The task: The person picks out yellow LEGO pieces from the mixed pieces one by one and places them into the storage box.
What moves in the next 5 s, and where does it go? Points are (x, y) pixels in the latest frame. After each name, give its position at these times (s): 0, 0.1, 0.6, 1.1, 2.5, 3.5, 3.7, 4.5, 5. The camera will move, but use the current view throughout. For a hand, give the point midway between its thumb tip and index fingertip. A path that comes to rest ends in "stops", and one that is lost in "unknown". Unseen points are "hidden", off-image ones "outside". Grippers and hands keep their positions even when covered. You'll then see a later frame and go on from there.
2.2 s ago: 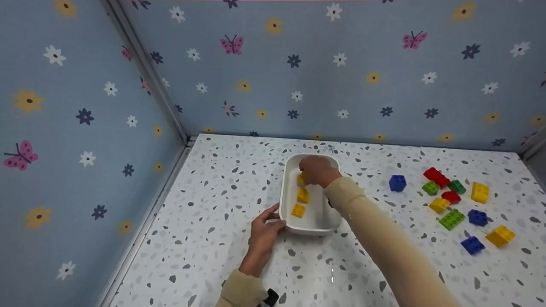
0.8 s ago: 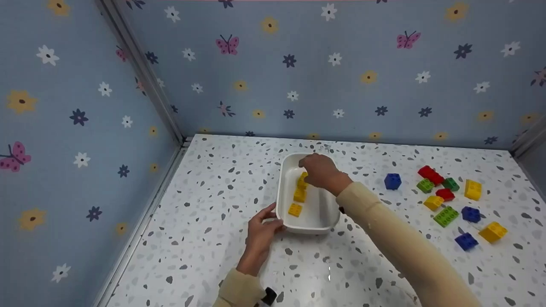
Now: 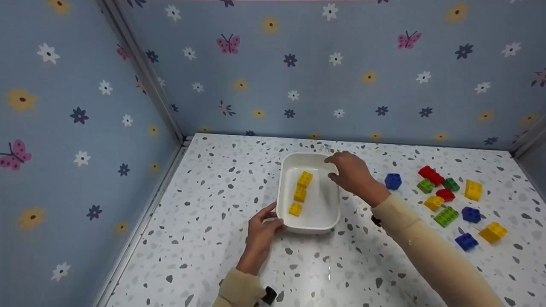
right hand: (321, 166) (324, 167) (339, 171) (352, 179) (389, 198) (416, 203) (420, 203) (426, 204) (427, 203)

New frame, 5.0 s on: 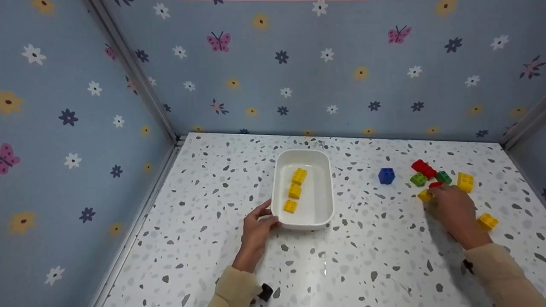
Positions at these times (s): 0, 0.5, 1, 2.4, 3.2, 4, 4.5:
yellow LEGO brick: (425, 196) (425, 196) (420, 192) (330, 174) (309, 194) (309, 205) (310, 204)
right hand: (420, 196) (420, 195) (415, 188) (326, 172) (304, 188) (304, 196) (308, 191)

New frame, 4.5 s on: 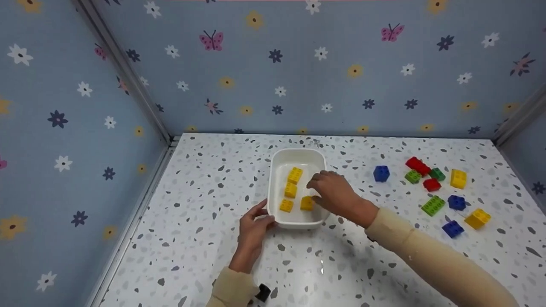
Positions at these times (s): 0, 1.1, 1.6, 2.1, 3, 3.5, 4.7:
yellow LEGO brick: (478, 218) (478, 218) (478, 218) (478, 218) (477, 215) (462, 197) (396, 177)
right hand: (304, 190) (407, 178) (446, 194) (467, 206) (475, 208) (455, 192) (387, 172)

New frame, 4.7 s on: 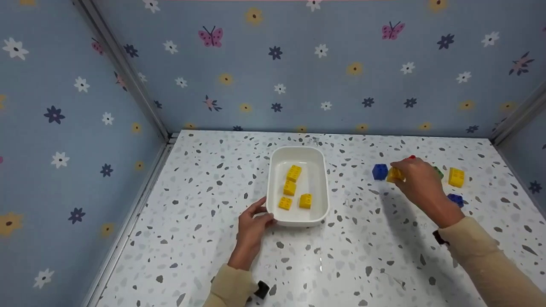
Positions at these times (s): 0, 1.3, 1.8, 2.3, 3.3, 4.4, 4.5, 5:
yellow LEGO brick: (395, 176) (338, 167) (312, 173) (305, 180) (306, 187) stops
right hand: (386, 170) (327, 163) (302, 169) (296, 174) (296, 177) (333, 159) (341, 158) (377, 159)

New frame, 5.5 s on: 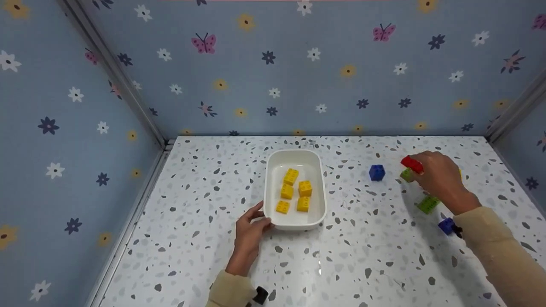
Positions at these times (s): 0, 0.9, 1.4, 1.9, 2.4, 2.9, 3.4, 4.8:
yellow LEGO brick: (460, 174) (460, 174) (451, 174) (452, 176) (452, 176) (452, 177) (449, 167) (378, 158)
right hand: (403, 164) (436, 170) (443, 173) (446, 174) (446, 176) (446, 176) (443, 165) (371, 156)

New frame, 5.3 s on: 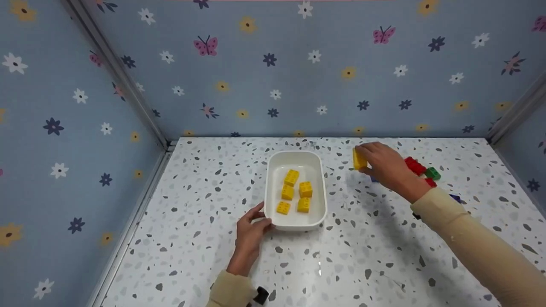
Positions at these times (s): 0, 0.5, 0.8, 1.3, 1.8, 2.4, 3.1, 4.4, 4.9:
yellow LEGO brick: (359, 159) (338, 160) (324, 162) (312, 165) (309, 168) (309, 171) (305, 175) stops
right hand: (352, 157) (330, 159) (316, 161) (304, 163) (301, 167) (302, 168) (302, 170) (300, 169) (300, 165)

